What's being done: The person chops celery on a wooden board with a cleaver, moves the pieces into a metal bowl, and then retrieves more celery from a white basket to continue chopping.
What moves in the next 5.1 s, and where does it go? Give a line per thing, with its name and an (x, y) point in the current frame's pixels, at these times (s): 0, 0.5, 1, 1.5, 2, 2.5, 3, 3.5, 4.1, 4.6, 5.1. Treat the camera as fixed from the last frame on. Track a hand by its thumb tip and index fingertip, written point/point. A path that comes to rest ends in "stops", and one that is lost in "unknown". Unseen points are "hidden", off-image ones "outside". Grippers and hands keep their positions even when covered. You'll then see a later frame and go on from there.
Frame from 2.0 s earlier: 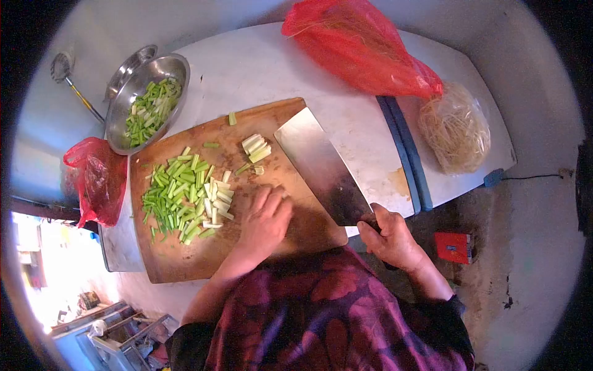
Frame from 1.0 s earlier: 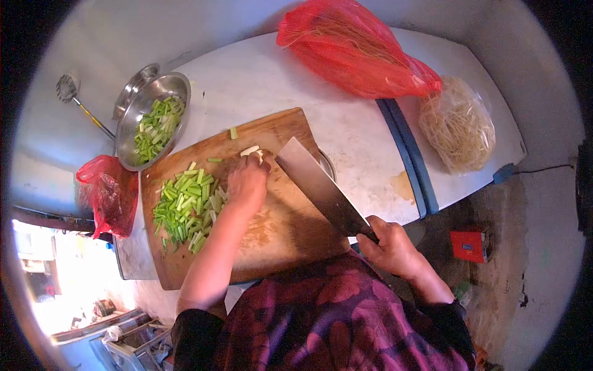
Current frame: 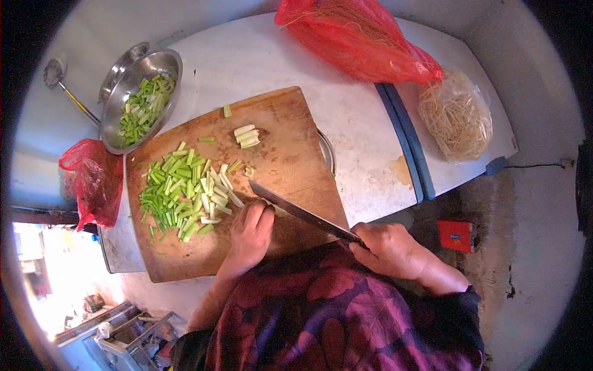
steel cleaver: (301, 213) (297, 210) (296, 196) (291, 214) (281, 216) (319, 172) (328, 178) (284, 223) (275, 231) (266, 226) (322, 167)
pale celery piece: (244, 130) (244, 130) (244, 130) (244, 130) (244, 130) (244, 130) (242, 132) (253, 229) (245, 225) (252, 226) (256, 209)
left hand: (267, 221)/(269, 211) (267, 222)/(269, 213) (265, 226)/(269, 215) (264, 227)/(267, 219) (263, 228)/(263, 223) (236, 161)/(229, 154) (235, 132)/(238, 128) (246, 237)/(250, 228) (244, 236)/(246, 230) (247, 234)/(247, 232) (239, 142)/(237, 134)
right hand: (353, 248)/(359, 238) (350, 245)/(354, 234) (342, 234)/(349, 224) (344, 250)/(348, 237) (335, 249)/(341, 246) (355, 229)/(362, 222) (359, 231)/(367, 223) (338, 258)/(343, 245) (330, 260)/(336, 249) (324, 250)/(324, 244) (360, 222)/(366, 218)

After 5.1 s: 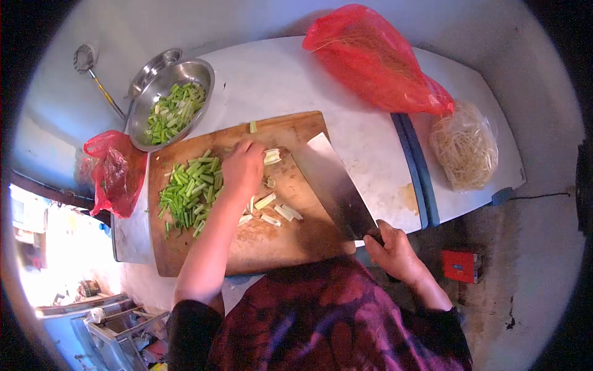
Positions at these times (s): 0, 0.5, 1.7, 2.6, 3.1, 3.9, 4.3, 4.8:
steel cleaver: (335, 187) (339, 197) (285, 242) (336, 196) (282, 230) (267, 241) (320, 201) (355, 197)
pale celery piece: (271, 152) (269, 151) (259, 236) (267, 219) stops
pale celery piece: (272, 160) (272, 160) (272, 160) (277, 152) (253, 242) (251, 235) (250, 232) (248, 228)
left hand: (263, 156)/(262, 150) (259, 160)/(265, 150) (260, 244)/(260, 240) (270, 166)/(275, 154) (254, 250)/(255, 243) (253, 249)/(253, 246) (249, 236)/(245, 232) (254, 129)/(246, 124)
right hand: (366, 239)/(371, 236) (370, 246)/(376, 236) (335, 274)/(342, 273) (369, 242)/(375, 232) (335, 265)/(340, 253) (323, 267)/(323, 259) (356, 248)/(361, 248) (380, 246)/(383, 243)

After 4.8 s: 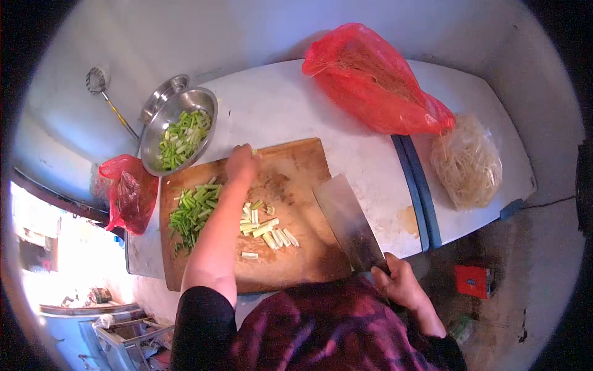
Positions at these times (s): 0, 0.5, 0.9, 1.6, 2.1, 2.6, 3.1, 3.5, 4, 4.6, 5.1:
steel cleaver: (349, 224) (304, 243) (260, 266) (260, 269) (262, 269) (293, 230) (302, 231) (305, 228) (304, 228) (304, 227) (258, 270)
light green celery piece: (254, 152) (252, 271) (243, 270) (243, 266) (241, 263) (234, 258) stops
left hand: (256, 157)/(249, 152) (250, 273)/(252, 268) (244, 279)/(240, 276) (247, 275)/(247, 271) (246, 272)/(246, 269) (207, 243)/(203, 244) (221, 205)/(215, 196) (207, 207)/(206, 203) (220, 227)/(217, 217) (217, 213)/(218, 206) (227, 279)/(229, 272)
right hand: (372, 271)/(377, 267) (344, 281)/(351, 273) (301, 293)/(310, 284) (303, 298)/(306, 287) (308, 294)/(312, 287) (326, 272)/(334, 272) (330, 272)/(337, 268) (334, 269)/(341, 263) (333, 269)/(341, 260) (333, 269)/(342, 262) (303, 289)/(308, 281)

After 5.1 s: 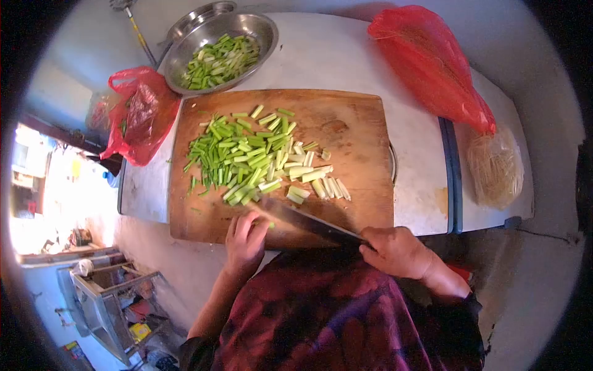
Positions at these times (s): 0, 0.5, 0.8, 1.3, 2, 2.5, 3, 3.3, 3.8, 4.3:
steel cleaver: (310, 222) (308, 217) (303, 218) (296, 213) (365, 178) (348, 181) (295, 222) (290, 225) (293, 225) (316, 197)
green celery piece: (266, 223) (276, 215) (276, 216) (278, 216) (275, 212) (275, 212) (275, 212) (275, 212) hidden hidden
green celery piece: hidden hidden hidden hidden (286, 117) (274, 167) (263, 222) (264, 222) (263, 222) (249, 210)
left hand: (260, 230)/(266, 222) (271, 225)/(273, 219) (272, 224)/(271, 219) (271, 224)/(273, 218) (287, 126)/(275, 125) (258, 189)/(258, 181) (259, 229)/(260, 223) (260, 229)/(260, 223) (258, 229)/(260, 224) (245, 217)/(243, 213)
right hand: (363, 249)/(368, 241) (361, 251)/(366, 242) (357, 248)/(364, 241) (347, 240)/(354, 235) (392, 233)/(394, 230) (386, 234)/(391, 231) (347, 252)/(355, 244) (347, 251)/(352, 244) (351, 249)/(356, 244) (359, 238)/(366, 229)

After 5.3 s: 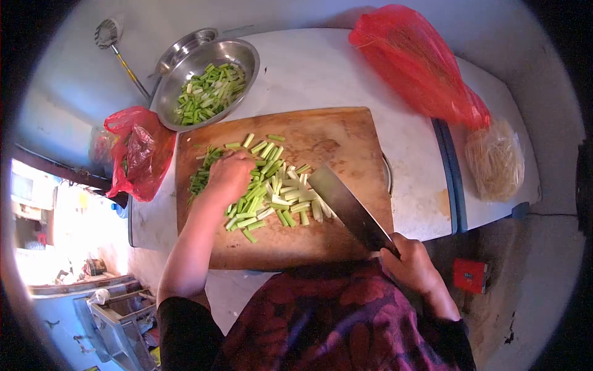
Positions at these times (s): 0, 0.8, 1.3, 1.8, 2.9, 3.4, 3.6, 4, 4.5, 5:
steel cleaver: (349, 209) (347, 197) (338, 204) (301, 243) (343, 189) (340, 193) (317, 219) (308, 239) (310, 238) (306, 234)
green celery piece: hidden hidden hidden (273, 239) (265, 227) (265, 227) hidden hidden hidden hidden
left hand: (244, 172)/(249, 171) (229, 147)/(231, 141) (249, 221)/(253, 212) (271, 247)/(272, 242) (251, 168)/(255, 162) (261, 197)/(263, 189) (281, 244)/(283, 238) (279, 245)/(280, 241) stops
right hand: (382, 253)/(387, 243) (379, 243)/(387, 236) (377, 247)/(385, 239) (353, 269)/(360, 260) (382, 239)/(386, 231) (382, 243)/(386, 237) (367, 255)/(373, 245) (361, 265)/(368, 256) (364, 266)/(369, 255) (354, 259)/(362, 249)

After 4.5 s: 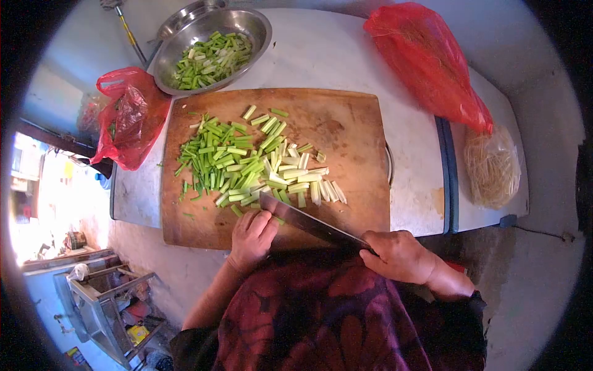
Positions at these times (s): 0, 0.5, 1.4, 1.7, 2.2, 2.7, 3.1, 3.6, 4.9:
steel cleaver: (309, 222) (305, 217) (350, 182) (305, 211) (293, 224) (286, 220) (352, 168) (352, 180) (287, 223)
green celery piece: (278, 220) (279, 220) (275, 203) hidden hidden hidden hidden hidden hidden
left hand: (271, 225)/(273, 222) (271, 225)/(273, 221) (253, 177)/(260, 167) (259, 232)/(262, 224) (259, 229)/(262, 224) (261, 227)/(261, 221) (261, 137)/(260, 133) (257, 146)/(259, 137) (266, 231)/(268, 226)
right hand: (363, 255)/(369, 245) (353, 247)/(361, 238) (387, 234)/(394, 224) (358, 248)/(366, 239) (352, 250)/(359, 241) (343, 246)/(348, 238) (383, 227)/(384, 221) (383, 236)/(388, 221) (345, 249)/(350, 241)

